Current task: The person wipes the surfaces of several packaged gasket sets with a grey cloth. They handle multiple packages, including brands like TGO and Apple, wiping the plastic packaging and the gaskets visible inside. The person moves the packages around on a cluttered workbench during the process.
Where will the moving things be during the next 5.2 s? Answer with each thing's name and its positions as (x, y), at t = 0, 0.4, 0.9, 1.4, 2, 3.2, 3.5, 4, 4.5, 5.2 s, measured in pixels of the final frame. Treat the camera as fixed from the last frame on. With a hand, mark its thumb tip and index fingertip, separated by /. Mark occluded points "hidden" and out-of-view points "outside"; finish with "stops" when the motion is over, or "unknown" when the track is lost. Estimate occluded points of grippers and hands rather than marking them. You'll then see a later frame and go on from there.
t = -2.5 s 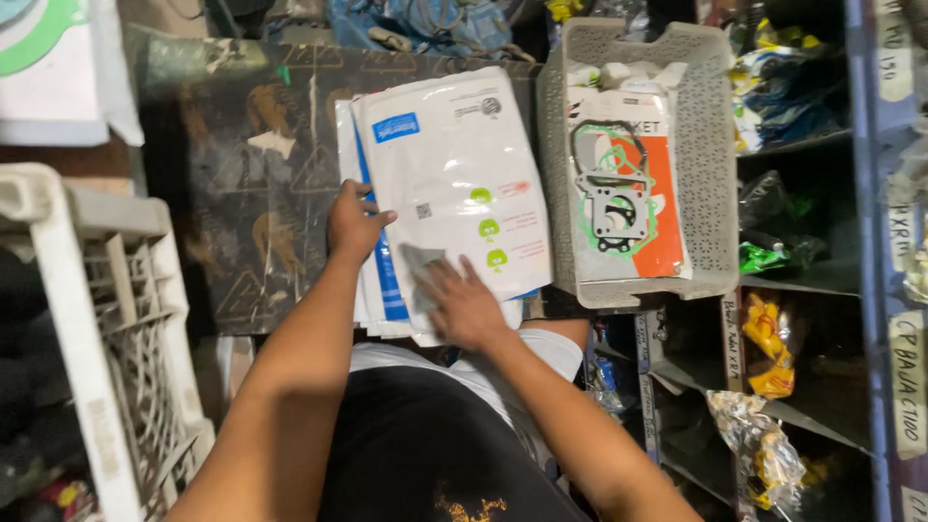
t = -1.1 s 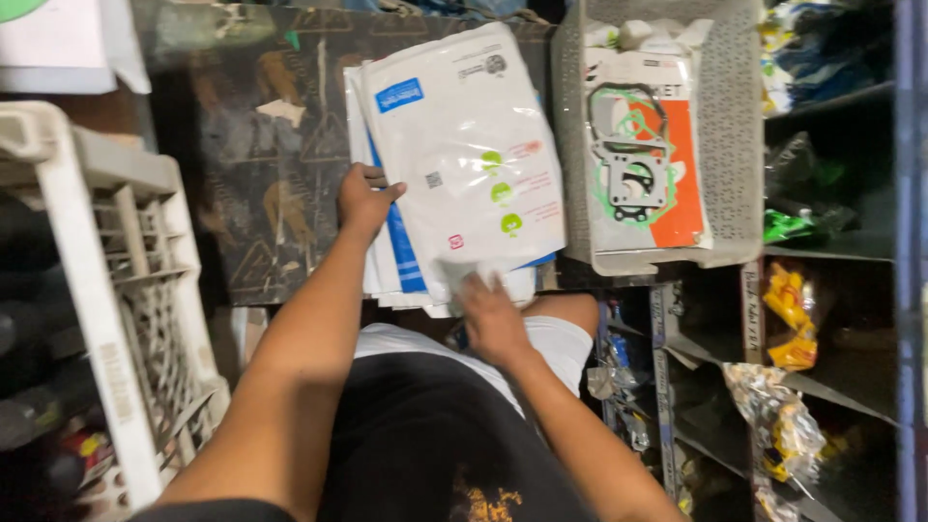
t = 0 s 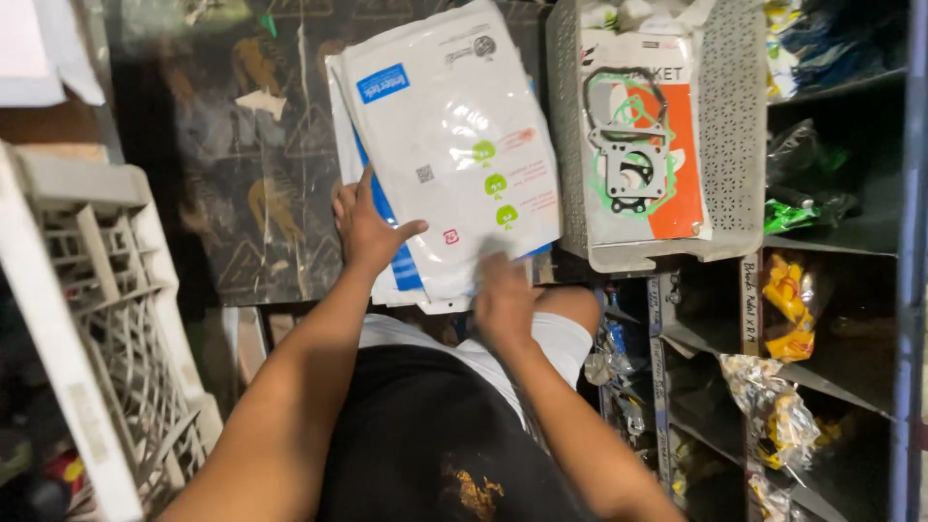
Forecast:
grey cloth: (494, 268) (461, 258) (510, 167) (423, 162) (471, 116) (420, 113) (416, 106) (458, 71) (393, 86) (354, 83)
left hand: (427, 228)/(371, 166) (429, 223)/(374, 160) (426, 225)/(374, 165) (419, 218)/(362, 137) (418, 218)/(355, 126) (397, 193)/(384, 104) (400, 183)/(388, 102) (390, 169)/(386, 95) (400, 162)/(389, 123) (392, 149)/(391, 127)
right hand: (485, 289)/(485, 257) (468, 293)/(454, 257) (491, 191)/(519, 160) (406, 204)/(399, 159) (459, 146)/(470, 115) (420, 149)/(407, 119) (415, 142)/(402, 112) (460, 112)/(447, 76) (409, 125)/(382, 100) (356, 113)/(356, 89)

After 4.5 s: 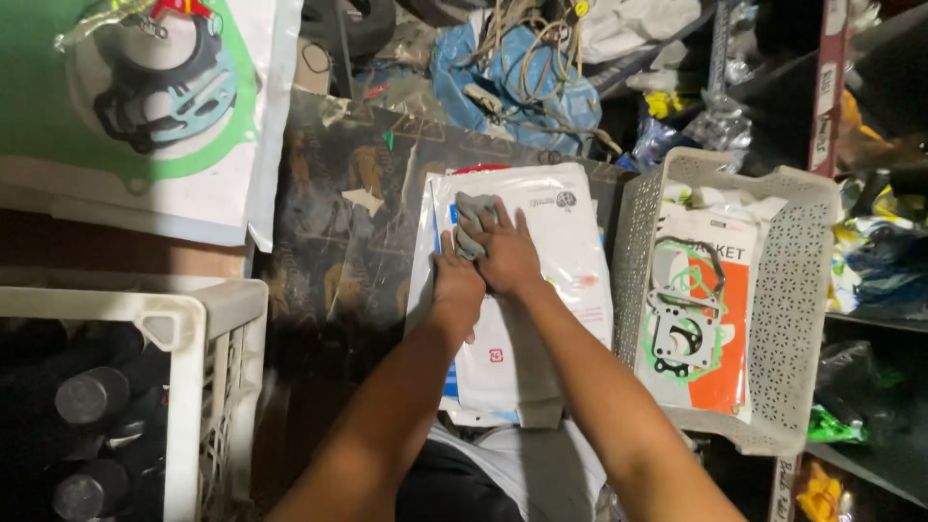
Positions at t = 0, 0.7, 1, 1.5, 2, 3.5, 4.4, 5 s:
grey cloth: (476, 218) (442, 206) (529, 199) (572, 252) (556, 279) (533, 264) (480, 382) (554, 378)
white Apple gasket package: (519, 283) (521, 274) (513, 274) (514, 280) (503, 284) (514, 303) (524, 305) (514, 302)
left hand: (468, 290)/(466, 253) (464, 280)/(466, 255) (461, 262)/(466, 220) (467, 346)/(470, 238) (453, 347)/(458, 242) (461, 372)/(460, 334) (463, 332)/(471, 326) (459, 341)/(464, 323)
right hand: (481, 254)/(462, 224) (437, 234)/(441, 210) (504, 212)/(525, 191) (546, 272)/(574, 246) (549, 299)/(564, 273) (514, 289)/(533, 255) (492, 416)/(489, 369) (530, 418)/(550, 378)

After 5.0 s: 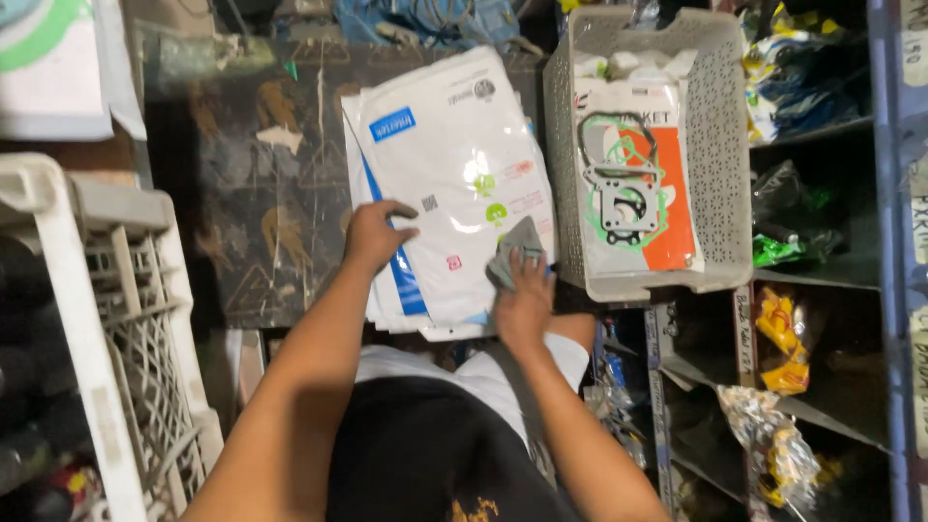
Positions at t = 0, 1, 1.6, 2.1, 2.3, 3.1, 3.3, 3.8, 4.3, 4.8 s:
grey cloth: (516, 251) (476, 311) (468, 299) (469, 298) (474, 294) (678, 264) (617, 239) (482, 198) (513, 201) (442, 232)
white Apple gasket package: (457, 184) (449, 183) (454, 182) (450, 179) (458, 178) (528, 60) (475, 123) (415, 122) (446, 115) (458, 147)
left hand: (412, 235)/(414, 217) (389, 190)/(371, 188) (396, 195)/(372, 187) (400, 169)/(397, 177) (419, 160)/(394, 164) (390, 106)/(440, 62) (392, 146)/(412, 138) (337, 148)/(321, 135) (385, 162)/(383, 142) (404, 180)/(399, 175)
right hand: (504, 296)/(512, 251) (499, 317)/(490, 298) (489, 295)/(481, 284) (491, 293)/(482, 285) (493, 288)/(483, 282) (682, 284)/(680, 250) (635, 261)/(643, 230) (483, 211)/(473, 179) (495, 232)/(516, 185) (441, 276)/(426, 229)

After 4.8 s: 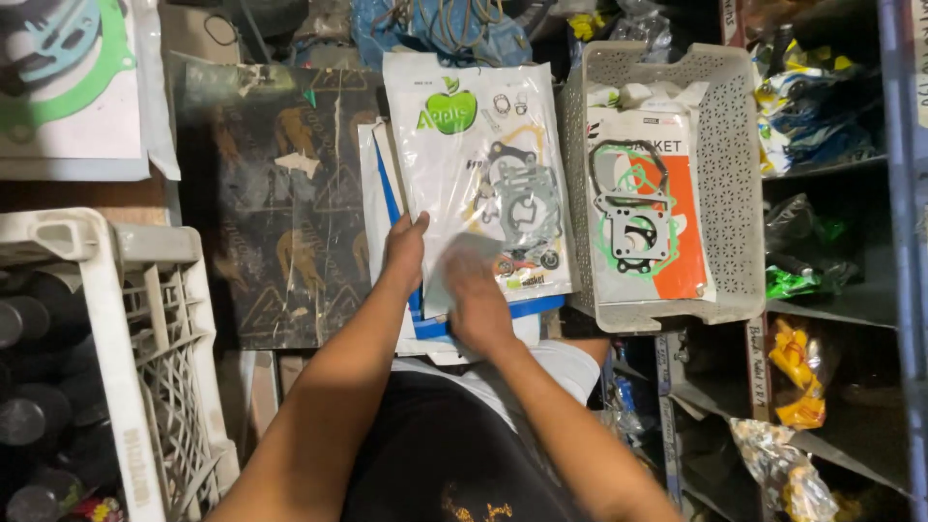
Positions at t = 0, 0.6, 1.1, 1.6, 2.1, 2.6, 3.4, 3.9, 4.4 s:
grey cloth: (461, 265) (493, 226) (449, 263) (523, 298) (475, 300) (487, 281) (495, 231) (489, 222) (508, 298)
white Apple gasket package: (478, 181) (468, 178) (475, 185) (476, 181) (485, 178) (479, 181) (466, 193) (464, 193) (442, 214)
left hand: (424, 213)/(419, 207) (401, 203)/(428, 214) (404, 216)/(414, 221) (426, 214)/(431, 223) (431, 231)/(420, 227) (430, 234)/(415, 232) (428, 241)/(416, 241) (416, 238)/(396, 235) (480, 301)/(478, 233)
right hand: (458, 309)/(445, 262) (473, 257)/(470, 235) (445, 305)/(421, 260) (516, 317)/(521, 275) (481, 329)/(468, 290) (478, 304)/(469, 274) (490, 257)/(485, 221) (465, 253)/(472, 222) (504, 331)/(505, 285)

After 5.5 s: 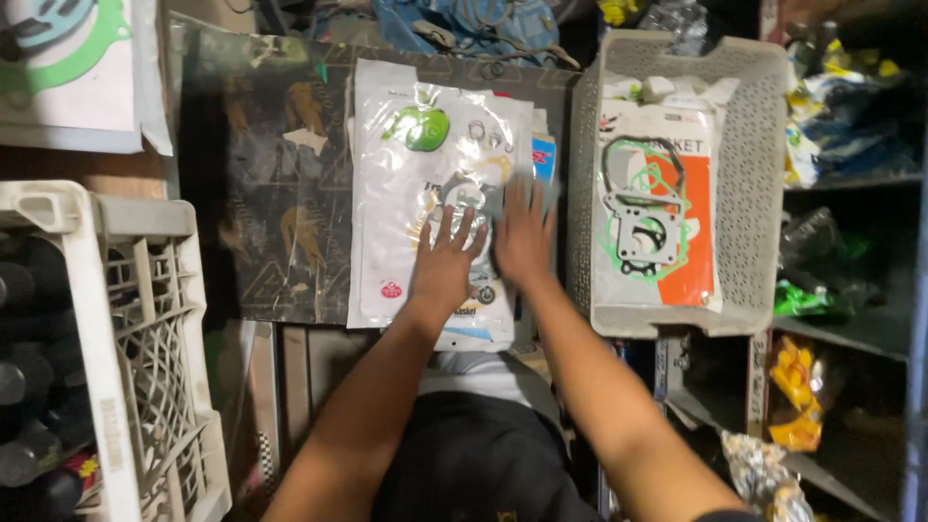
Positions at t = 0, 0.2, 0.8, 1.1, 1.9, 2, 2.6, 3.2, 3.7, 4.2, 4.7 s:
grey cloth: (516, 203) (509, 127) (496, 184) (473, 220) (397, 222) (418, 174) (413, 291) (412, 159) (428, 138) (409, 239) (461, 317)
white Apple gasket package: (438, 203) (433, 205) (451, 218) (438, 210) (416, 231) (423, 230) (446, 255) (451, 283) (450, 272) (446, 257) (461, 258)
left hand: (471, 293)/(480, 231) (473, 298)/(481, 235) (472, 306)/(457, 224) (476, 298)/(405, 235) (371, 318)/(357, 300) (372, 319)/(359, 302) (373, 332)/(368, 313) (372, 334)/(366, 317) (362, 339)/(355, 324) (405, 336)/(401, 294) (410, 327)/(417, 297)
right hand: (496, 225)/(504, 188) (489, 144)/(500, 116) (469, 204)/(480, 173) (457, 252)/(458, 221) (409, 243)/(400, 227) (419, 192)/(404, 158) (438, 301)/(433, 298) (427, 182)/(410, 154) (454, 193)/(445, 141) (432, 264)/(427, 251) (485, 345)/(472, 319)

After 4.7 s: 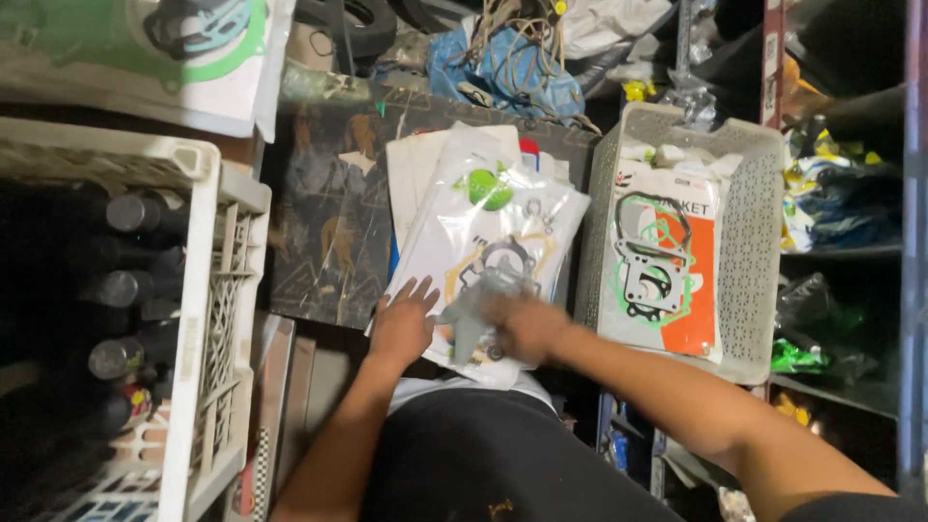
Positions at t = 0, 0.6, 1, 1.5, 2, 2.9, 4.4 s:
grey cloth: (478, 312) (508, 335) (516, 335) (664, 321) (714, 306) (626, 303) (491, 262)
white Apple gasket package: (486, 254) (475, 251) (477, 233) (592, 173) (666, 230) (681, 239) (681, 239)
beige Racing Parts gasket package: (420, 174) (420, 174) (420, 174) (420, 174) (420, 174) (451, 209) (501, 237)
left hand: (429, 321)/(438, 296) (408, 267)/(395, 255) (425, 258)/(423, 244) (558, 211)/(546, 208) (659, 296)/(655, 257) (438, 273)/(408, 266) (456, 282)/(447, 271)
right hand: (498, 337)/(487, 316) (517, 305)/(518, 322) (514, 308)/(544, 290) (690, 268)/(681, 259) (728, 274)/(742, 261) (654, 272)/(633, 263) (459, 303)/(446, 269)

